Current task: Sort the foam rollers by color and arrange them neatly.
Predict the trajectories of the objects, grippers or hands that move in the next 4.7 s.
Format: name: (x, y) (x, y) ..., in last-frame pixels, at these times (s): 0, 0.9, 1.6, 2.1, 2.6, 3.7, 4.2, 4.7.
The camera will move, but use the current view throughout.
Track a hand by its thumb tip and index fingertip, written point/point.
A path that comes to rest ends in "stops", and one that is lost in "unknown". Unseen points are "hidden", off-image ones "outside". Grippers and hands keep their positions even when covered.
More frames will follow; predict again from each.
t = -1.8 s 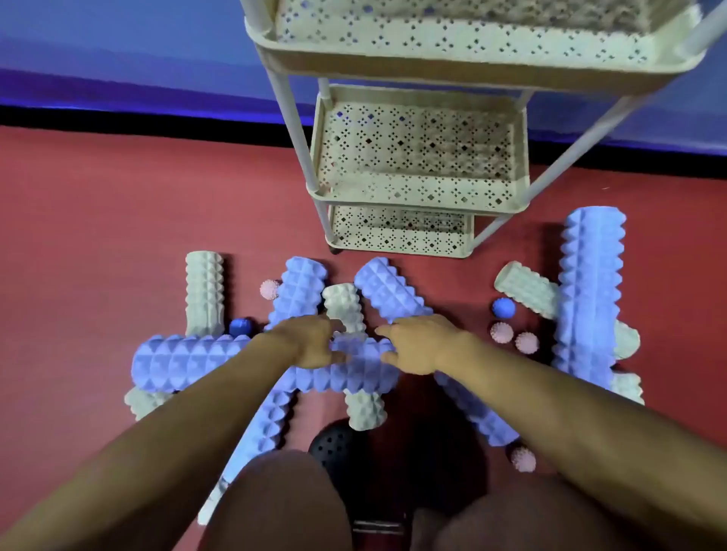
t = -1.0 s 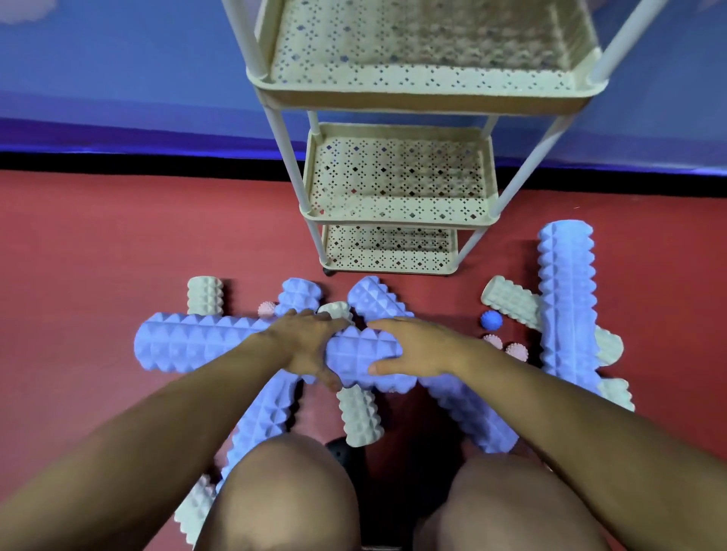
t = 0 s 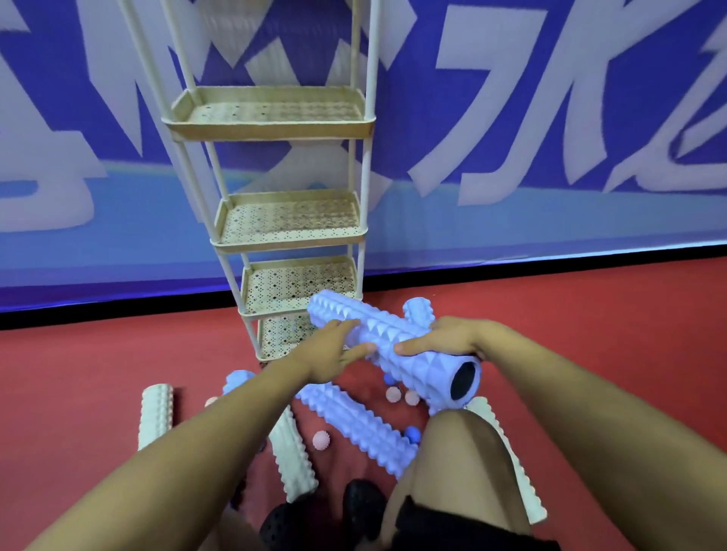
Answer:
long blue foam roller: (389, 343) (470, 321) (484, 356) stops
long blue foam roller: (419, 312) (419, 312) (419, 312) (446, 342) (434, 350) (439, 351) (447, 335) (453, 329)
left hand: (375, 347)/(358, 322) (416, 337)/(405, 334) (431, 353)/(422, 356) (433, 352)/(422, 354) (413, 350)/(403, 353) (411, 359)/(402, 360) (420, 358)/(409, 356) (422, 361)/(411, 358)
right hand: (393, 348)/(423, 341) (465, 341)/(494, 335) (491, 396)/(512, 380) (447, 375)/(452, 375) (418, 382)/(430, 379) (438, 378)/(435, 385) (440, 355)/(454, 353) (465, 359)/(477, 357)

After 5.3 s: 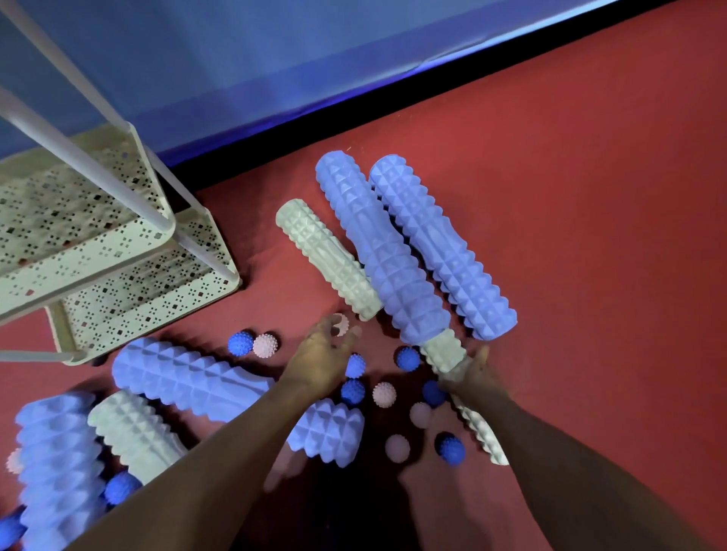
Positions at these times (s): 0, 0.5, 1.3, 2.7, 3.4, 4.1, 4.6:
long blue foam roller: (381, 245) (381, 245) (386, 241) (401, 261) stops
long blue foam roller: (233, 393) (233, 393) (233, 393) (244, 404) (239, 412) (249, 387) (369, 355)
long blue foam roller: (59, 479) (59, 479) (59, 479) (59, 479) (64, 547) (10, 535) (95, 469)
short white foam roller: (468, 395) (466, 440) (451, 434) stops
left hand: (357, 325)/(342, 313) (373, 330)/(357, 320) (340, 318)/(326, 310) (152, 418)/(137, 411) (81, 518)/(26, 528) outside (110, 541)/(58, 453)
right hand: (437, 385)/(483, 353) (443, 425)/(459, 420) (413, 329)/(448, 292) (226, 441)/(262, 399) (205, 467)/(230, 413) (212, 460)/(241, 397) (353, 450)/(375, 403)

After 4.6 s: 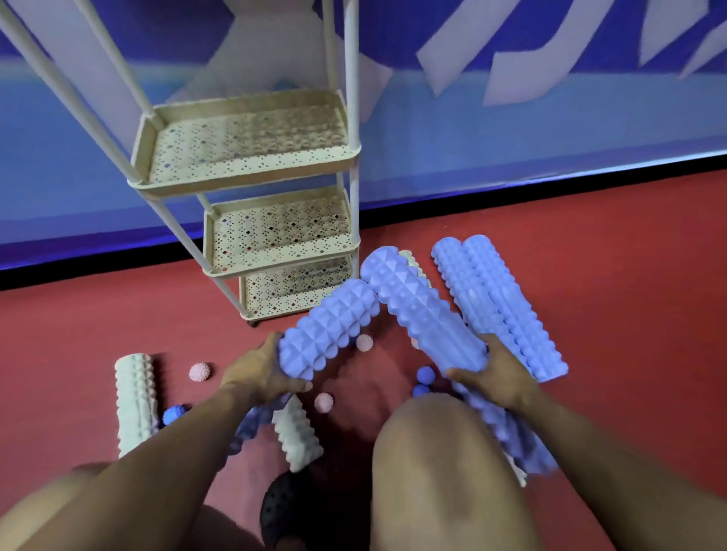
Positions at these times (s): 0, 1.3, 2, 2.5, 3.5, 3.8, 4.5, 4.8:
long blue foam roller: (452, 350) (503, 299) (509, 297) stops
long blue foam roller: (295, 358) (430, 292) (475, 298) (484, 311) (444, 304) (438, 314) (440, 306) (436, 305)
short white foam roller: (416, 270) (416, 270) (416, 270) (421, 292) (398, 292) (398, 299) stops
left hand: (312, 386)/(285, 340) (459, 276)/(425, 261) (463, 286)/(429, 273) (446, 340)/(455, 315) (414, 345)/(413, 326) (420, 352)/(420, 322) (418, 354)/(419, 324) (423, 344)/(420, 321)
right hand: (450, 377)/(468, 353) (493, 282)/(499, 281) (476, 309)/(492, 297) (478, 327)/(502, 317) (439, 362)/(479, 345) (442, 360)/(456, 363) (461, 358)/(475, 359) (454, 352)/(462, 348)

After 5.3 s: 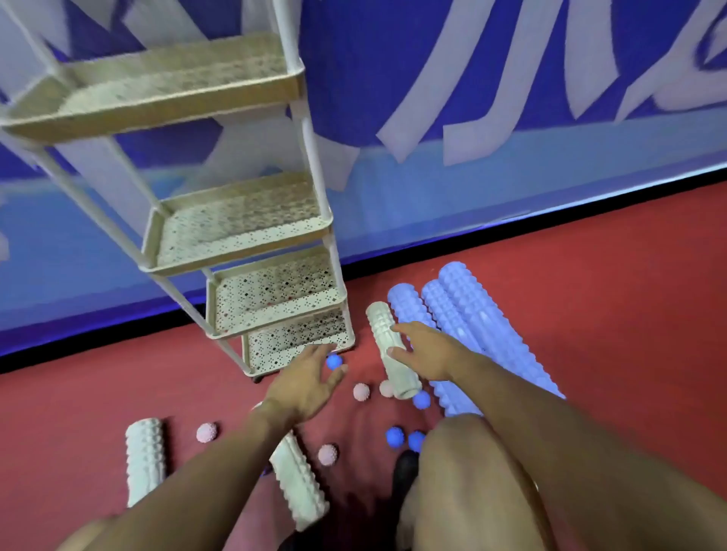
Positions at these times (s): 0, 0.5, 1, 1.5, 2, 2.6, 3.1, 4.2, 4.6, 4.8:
short white foam roller: (295, 475) (295, 475) (295, 475) (292, 466) (307, 448) (339, 374) (476, 303) (523, 472) (477, 480) (470, 471)
left hand: (346, 364)/(334, 344) (254, 428)/(244, 399) (257, 439)/(246, 431) (277, 450)/(290, 461) (281, 412)/(296, 441) (327, 354)/(336, 364) (430, 290)/(415, 271) (427, 381)/(423, 377) (402, 391)/(402, 393) (378, 392)/(378, 389)
right hand: (389, 350)/(393, 328) (293, 424)/(303, 387) (278, 457)/(292, 434) (269, 443)/(296, 456) (288, 432)/(310, 432) (313, 370)/(330, 379) (468, 299)/(485, 292) (507, 459)/(537, 466) (460, 475)/(473, 462) (450, 467)/(464, 456)

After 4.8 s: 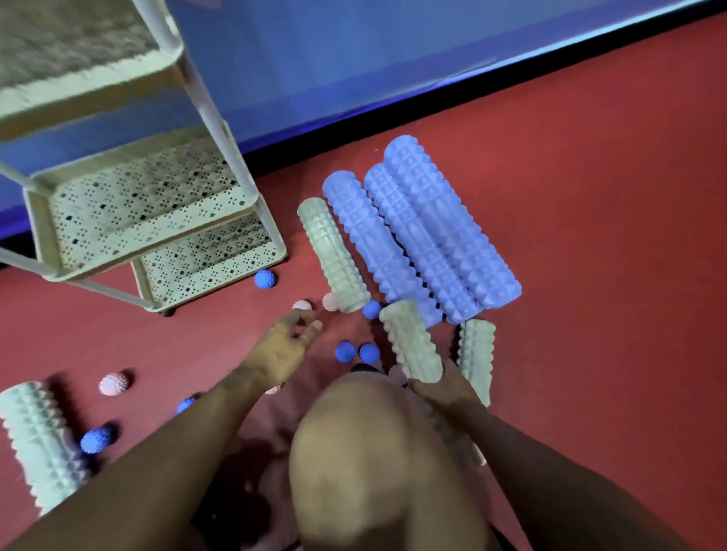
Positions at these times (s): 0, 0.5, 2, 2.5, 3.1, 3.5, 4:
short white foam roller: (475, 369) (475, 369) (475, 369) (475, 369) (472, 393) (472, 391) (355, 279)
short white foam roller: (429, 381) (379, 306) (354, 248) (354, 239) stops
left hand: (319, 322)/(319, 316) (300, 307)/(299, 306) (316, 284)/(321, 287) (338, 314)/(338, 310) (370, 328)/(364, 309) (372, 312)/(361, 295) (316, 301)/(303, 287)
right hand: (409, 385)/(424, 370) (357, 304)/(362, 296) (345, 242)/(367, 230) (420, 328)/(438, 324) (444, 383)/(472, 403) (448, 380)/(479, 387) (336, 276)/(365, 276)

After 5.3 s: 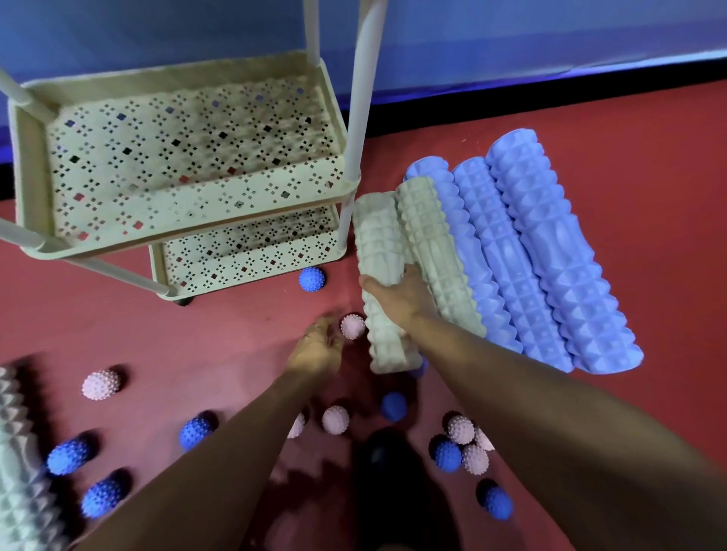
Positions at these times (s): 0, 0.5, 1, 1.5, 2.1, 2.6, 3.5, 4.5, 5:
short white foam roller: (385, 282) (372, 276) (366, 275) stops
short white foam roller: (23, 471) (23, 471) (23, 471) (23, 471) (23, 471) outside (334, 377) (377, 280) (313, 329)
left hand: (338, 338)/(340, 313) (353, 347)/(357, 317) (331, 379)/(346, 346) (176, 361)/(159, 308) outside (24, 502)/outside (300, 455)/(296, 418) (189, 394)/(189, 387) (6, 527)/outside
right hand: (365, 275)/(395, 269) (380, 297)/(387, 282) (394, 383)/(403, 372) (228, 346)/(224, 286) outside outside (303, 363)/(368, 323) (367, 271)/(390, 254) (77, 465)/(69, 408)

